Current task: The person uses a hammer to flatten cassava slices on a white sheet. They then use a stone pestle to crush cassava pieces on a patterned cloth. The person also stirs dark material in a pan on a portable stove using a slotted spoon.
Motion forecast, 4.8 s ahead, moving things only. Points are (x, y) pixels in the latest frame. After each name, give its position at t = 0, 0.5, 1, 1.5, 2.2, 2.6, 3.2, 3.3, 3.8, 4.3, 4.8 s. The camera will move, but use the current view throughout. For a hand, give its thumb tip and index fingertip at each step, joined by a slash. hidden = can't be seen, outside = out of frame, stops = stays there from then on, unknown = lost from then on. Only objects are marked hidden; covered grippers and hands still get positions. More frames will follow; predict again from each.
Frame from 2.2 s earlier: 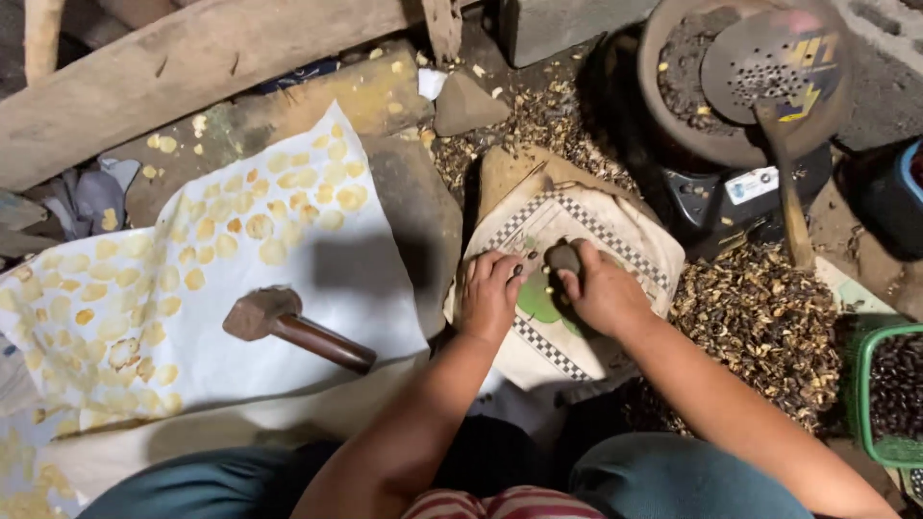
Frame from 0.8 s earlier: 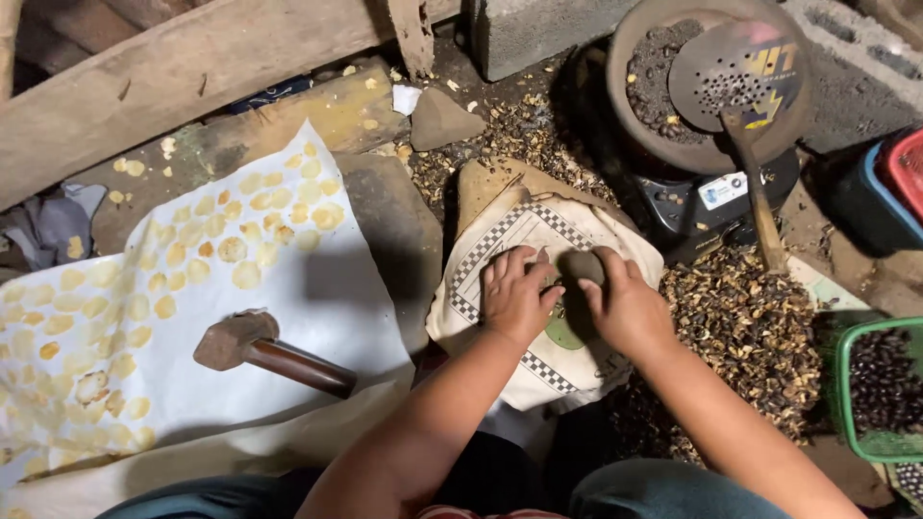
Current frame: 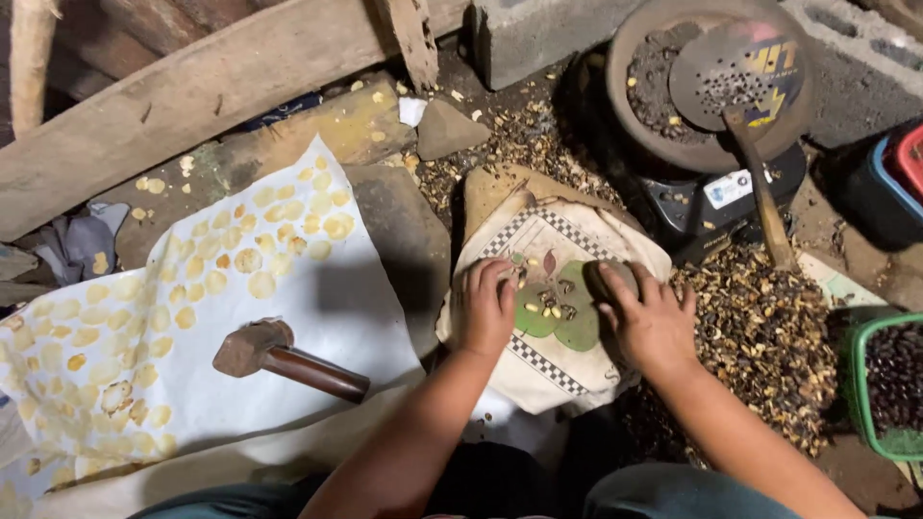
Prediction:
round grey stone pestle: (611, 281) (611, 269) (611, 257) stops
metal hammer with brown handle: (278, 359) (278, 359) (278, 359) (278, 359) (278, 359) (331, 322) (442, 207) (422, 234) (421, 234) (409, 252) (402, 239)
small bunch of pale peeled kernels: (545, 308) (545, 308) (527, 306) (576, 303) (420, 262) hidden hidden hidden hidden hidden hidden
left hand: (517, 290)/(512, 271) (508, 287)/(518, 280) (534, 313)/(530, 307) (542, 323)/(540, 309) (427, 240)/(450, 230) (240, 294)/(250, 272) (383, 238)/(383, 238) (373, 245)/(369, 242) (359, 261)/(355, 257) (336, 273)/(328, 266) (319, 275)/(314, 270)
right hand: (597, 309)/(596, 266) (559, 271)/(561, 264) (551, 311)/(552, 309) (582, 302)/(567, 294) (547, 298)/(506, 263) (332, 339)/(345, 319) (437, 229)/(443, 240) (417, 247)/(439, 246) (414, 249)/(448, 221) (402, 267)/(434, 252) (395, 257)/(428, 246)

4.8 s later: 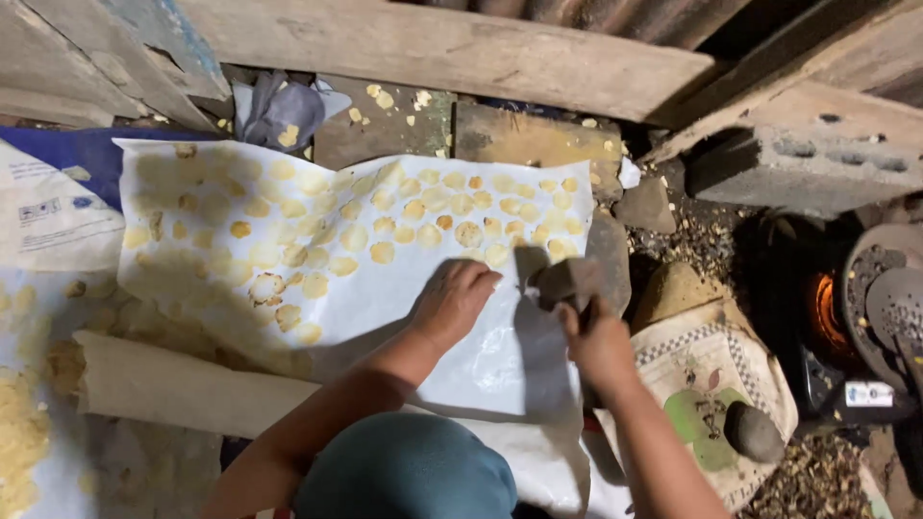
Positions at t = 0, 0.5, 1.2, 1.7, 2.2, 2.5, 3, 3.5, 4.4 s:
metal hammer with brown handle: (577, 300) (600, 271) (538, 302) (522, 304) (514, 292) (511, 289) (464, 266) (443, 261) (457, 257)
left hand: (490, 285)/(492, 280) (506, 268)/(501, 270) (473, 298)/(477, 285) (462, 290)/(462, 265) (443, 278)/(445, 270) (428, 276)/(442, 247) (425, 264)/(415, 223) (399, 262)/(383, 228) (409, 260)/(379, 221)
right hand: (557, 309)/(583, 316) (571, 287)/(596, 293) (529, 310)/(556, 308) (518, 315)/(541, 322) (513, 302)/(540, 304) (515, 300)/(540, 294) (475, 283)/(497, 274) (460, 270)/(491, 266) (465, 278)/(495, 275)

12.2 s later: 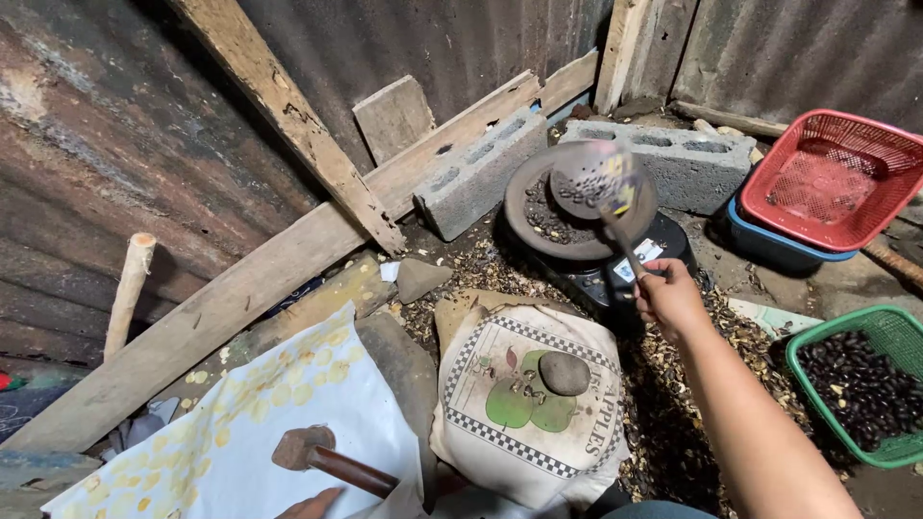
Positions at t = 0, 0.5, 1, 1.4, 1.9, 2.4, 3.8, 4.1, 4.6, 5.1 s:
round grey stone pestle: (564, 373) (564, 373) (564, 373) (564, 373) (564, 373) (564, 373) (538, 358) (551, 344) (532, 352) (530, 358)
slotted metal spoon with wooden handle: (610, 219) (593, 225) (583, 230) (590, 230) (575, 226) (600, 206) (561, 214) stops
handful of dark roasted seeds: hidden hidden (566, 214) (576, 213) (561, 210) (512, 317) hidden hidden hidden hidden
right hand: (643, 271)/(647, 266) (636, 279)/(640, 270) (633, 288)/(633, 278) (643, 293)/(631, 281) (637, 291)/(628, 280) (652, 278)/(651, 263) (536, 373)/(530, 345) (547, 351)/(551, 328) (533, 364)/(531, 334) (534, 377)/(530, 349)

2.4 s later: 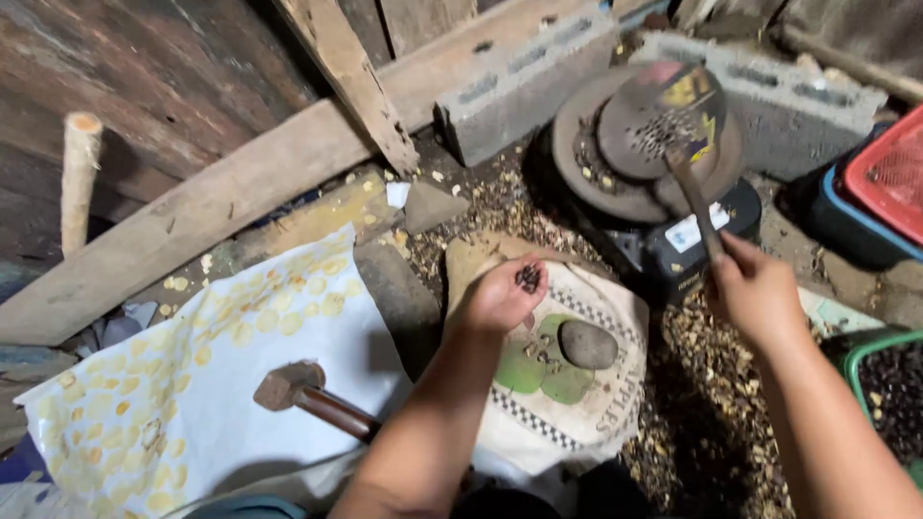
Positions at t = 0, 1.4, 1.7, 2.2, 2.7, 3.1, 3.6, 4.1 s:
round grey stone pestle: (587, 345) (551, 332) (568, 316) (545, 323) (541, 330) (532, 321) (547, 332) (546, 311)
slotted metal spoon with wooden handle: (675, 159) (603, 175) stops
left hand: (522, 256)/(535, 257) (532, 326)/(533, 311) (527, 324)/(528, 312) (529, 330)/(527, 310) (522, 332)/(521, 324) (520, 338)/(513, 307) (531, 333)/(528, 323) (518, 326)/(512, 311)
right hand: (722, 264)/(721, 242) (549, 351)/(547, 317) (565, 325)/(573, 298) (548, 340)/(550, 304) (547, 354)/(545, 320) (539, 340)/(535, 305) (555, 351)/(555, 320) (549, 326)/(555, 298)

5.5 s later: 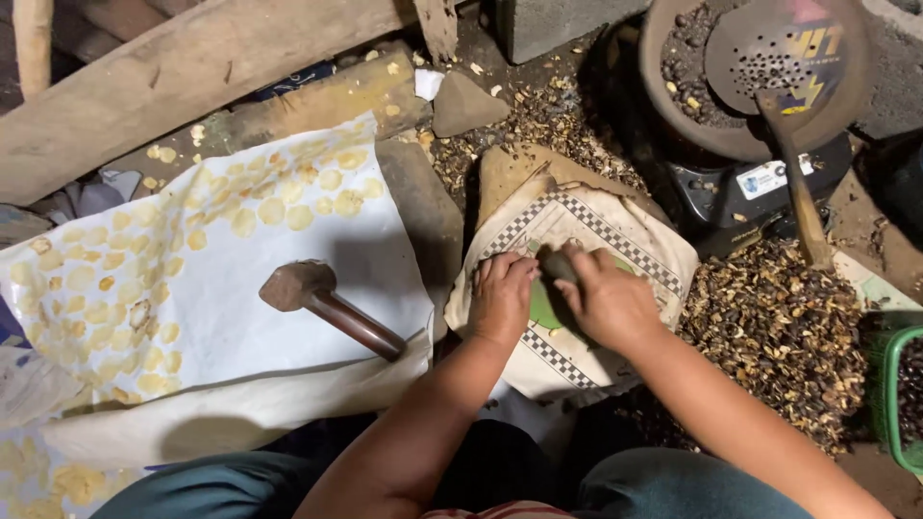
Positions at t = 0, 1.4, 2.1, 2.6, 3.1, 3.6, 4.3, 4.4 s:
round grey stone pestle: (561, 267) (602, 244) (612, 239) stops
left hand: (533, 277)/(536, 264) (541, 294)/(523, 253) (407, 236)/(418, 196) (362, 230)/(353, 192) (550, 294)/(560, 289) (550, 307)/(556, 303) (530, 262)/(530, 271) (540, 270)/(552, 269)
right hand: (562, 285)/(567, 247) (603, 283)/(592, 237) (478, 266)/(472, 243) (466, 263)/(468, 252) (602, 300)/(599, 285) (592, 314)/(592, 300) (579, 284)/(568, 279) (595, 275)/(600, 265)

